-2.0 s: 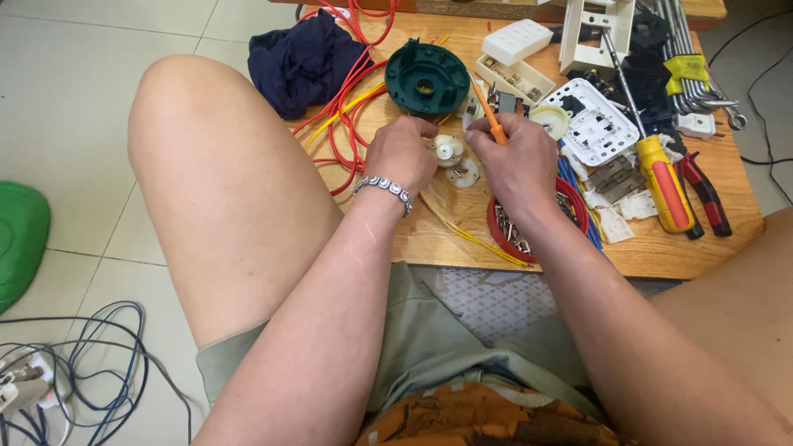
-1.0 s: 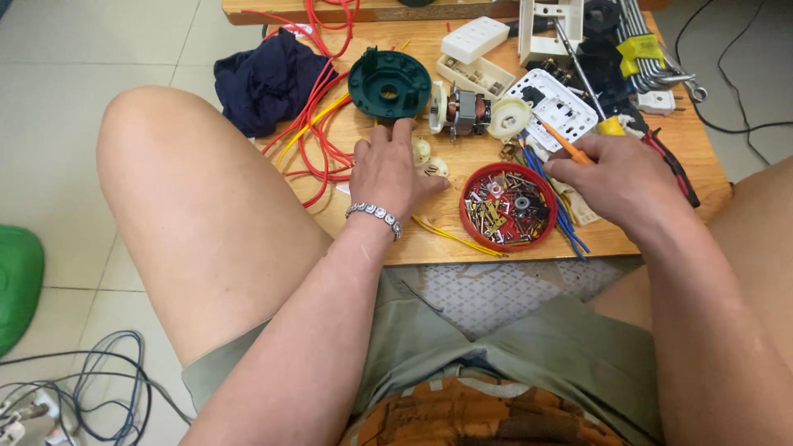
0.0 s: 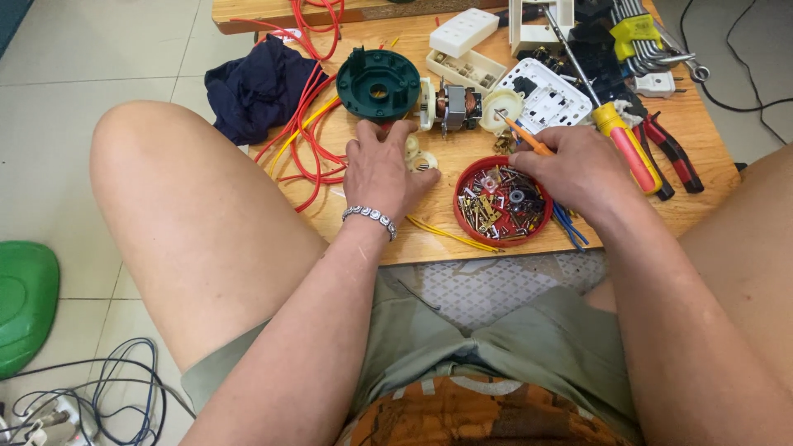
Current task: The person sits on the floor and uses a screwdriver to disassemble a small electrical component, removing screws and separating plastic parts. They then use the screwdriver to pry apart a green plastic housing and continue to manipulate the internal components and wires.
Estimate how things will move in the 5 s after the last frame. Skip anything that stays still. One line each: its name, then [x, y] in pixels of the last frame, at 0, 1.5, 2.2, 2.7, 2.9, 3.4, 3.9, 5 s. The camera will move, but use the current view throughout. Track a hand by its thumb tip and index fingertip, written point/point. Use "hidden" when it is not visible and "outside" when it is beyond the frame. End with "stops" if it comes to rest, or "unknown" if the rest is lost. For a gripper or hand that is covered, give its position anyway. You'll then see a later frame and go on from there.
small orange screwdriver: [530, 140] [504, 62] [541, 102] [537, 153] [544, 133] [492, 144] [460, 133] [480, 147]
small electric motor: [456, 107] [485, 92] [421, 108] [396, 103] [399, 96] [383, 89] [394, 104] [403, 104]
cream plastic motor mounting plate: [426, 104] [478, 104] [427, 134] [410, 95] [412, 83] [392, 83] [422, 120] [434, 124]
red dish of screws: [502, 202] [502, 202] [502, 202] [473, 183] [462, 177] stops
blue wires: [565, 223] [565, 223] [565, 223] [521, 148] [515, 141] hidden hidden hidden
left hand: [435, 177]/[413, 131] [430, 127]/[425, 108] [405, 89]/[429, 101] [369, 73]/[403, 81] [371, 72]/[406, 77] [354, 64]/[366, 60] [402, 79]/[393, 79] [428, 88]/[405, 85]
right hand: [517, 163]/[525, 161] [494, 80]/[498, 81] [522, 129]/[525, 147] [527, 173]/[531, 182] [523, 147]/[544, 143] [505, 165]/[496, 149] [478, 148]/[461, 142] [490, 140]/[465, 146]

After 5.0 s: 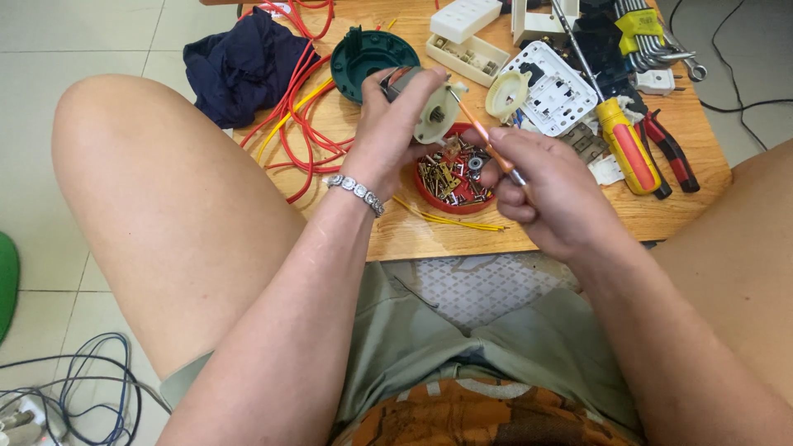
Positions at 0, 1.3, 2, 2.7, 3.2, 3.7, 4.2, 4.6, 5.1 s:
small orange screwdriver: [486, 140] [512, 152] [496, 135] [494, 144] [489, 138] [493, 141] [488, 138] [490, 137] [494, 138]
small electric motor: [405, 92] [443, 95] [424, 85] [414, 88] [413, 93] stops
cream plastic motor mounting plate: [436, 114] [470, 126] [461, 113] [445, 116] [444, 119] stops
left hand: [436, 74]/[406, 71] [480, 102]/[425, 67] [459, 99]/[410, 46] [439, 80]/[400, 58] [441, 80]/[408, 73] [445, 85]/[409, 74] [444, 85]/[407, 73] stops
right hand: [497, 133]/[469, 139] [523, 160]/[505, 155] [512, 158]/[504, 139] [499, 165]/[495, 137] [506, 152]/[497, 140] [495, 164]/[497, 145] [498, 158]/[497, 140] [513, 148]/[498, 168] [505, 156]/[498, 136]

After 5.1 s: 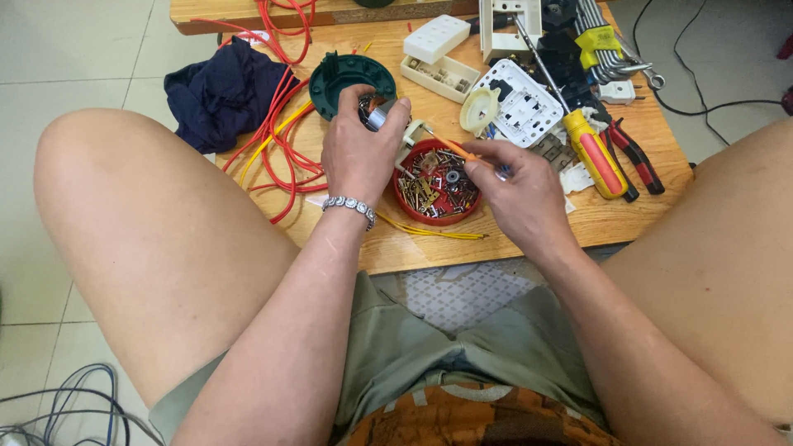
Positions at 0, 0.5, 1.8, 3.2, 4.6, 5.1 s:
small orange screwdriver: [461, 151] [466, 154] [463, 149] [447, 164] [455, 160] [449, 163]
cream plastic motor mounting plate: [409, 136] [410, 136] [408, 106] [416, 129] [411, 135] [411, 137]
left hand: [406, 101]/[372, 90] [404, 105]/[373, 94] [386, 80]/[365, 76] [403, 91]/[369, 82] [417, 102]/[362, 79] [421, 106]/[365, 83]
right hand: [473, 168]/[465, 150] [472, 176]/[470, 150] [476, 164]/[470, 154] [464, 178]/[454, 172] [465, 179]/[464, 153] [466, 177]/[466, 167]

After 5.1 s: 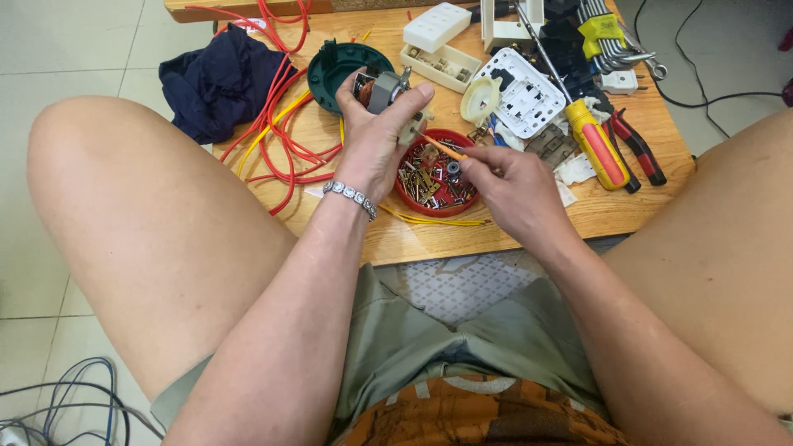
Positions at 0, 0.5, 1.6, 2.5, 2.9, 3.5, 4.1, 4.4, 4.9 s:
right hand: [469, 167]/[468, 157] [466, 171]/[464, 151] [467, 176]/[462, 135] [468, 164]/[464, 146] stops

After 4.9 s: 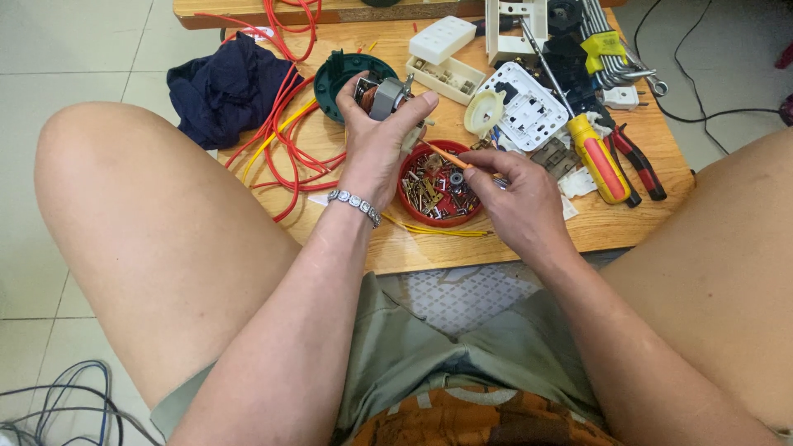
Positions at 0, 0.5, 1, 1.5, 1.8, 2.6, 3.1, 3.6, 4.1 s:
small orange screwdriver: [456, 161] [466, 178] [461, 178] [468, 177] [462, 178] [485, 139] [504, 120] [513, 107] [477, 93]
small electric motor: [384, 98] [383, 98] [384, 97] [384, 96] [384, 96] [389, 98] [418, 110] [324, 85] [320, 101]
cream plastic motor mounting plate: [414, 135] [413, 135] [415, 134] [414, 134] [415, 134] [422, 121] [444, 144] [453, 122] [412, 106]
left hand: [428, 102]/[363, 72] [427, 101]/[363, 70] [427, 101]/[364, 71] [426, 100]/[366, 71] [426, 101]/[366, 72] [416, 84]/[374, 73] [442, 105]/[415, 81] [339, 60]/[297, 65] [328, 73]/[295, 89]
right hand: [473, 173]/[464, 161] [486, 189]/[482, 179] [478, 185]/[475, 178] [486, 185]/[486, 184] [478, 185]/[477, 181] [492, 160]/[489, 146] [470, 134]/[469, 120] [484, 126]/[488, 121] [467, 111]/[472, 112]

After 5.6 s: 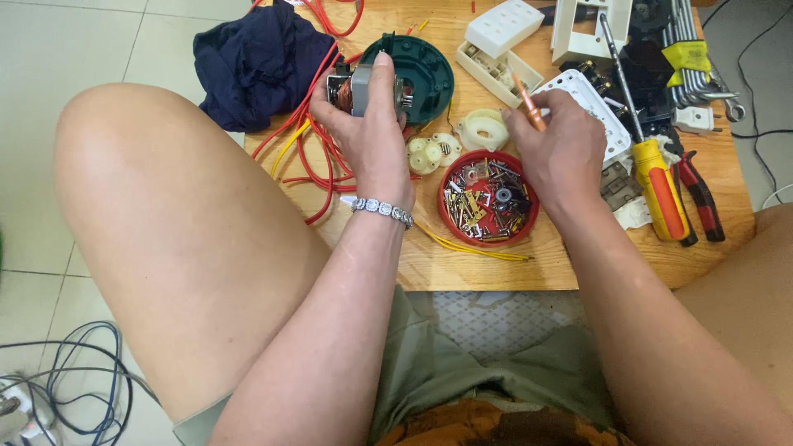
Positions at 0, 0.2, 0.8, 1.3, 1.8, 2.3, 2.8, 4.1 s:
small orange screwdriver: [530, 108] [519, 104] [533, 96] [530, 172] [499, 181] [502, 185] [512, 183] [516, 183]
small electric motor: [363, 90] [363, 90] [392, 81] [439, 101] [452, 129] [457, 129] [465, 129] [458, 123]
left hand: [382, 65]/[337, 71] [381, 65]/[338, 70] [350, 68]/[360, 47] [413, 70]/[429, 60] [463, 115]/[440, 76] [467, 116]/[448, 75] [476, 115]/[456, 76] [479, 111]/[451, 75]
right hand: [512, 114]/[531, 107] [514, 126]/[523, 104] [518, 112]/[528, 101] [528, 197]/[527, 158] [515, 207]/[488, 182] [516, 203]/[483, 183] [528, 207]/[498, 186] [536, 192]/[511, 201]

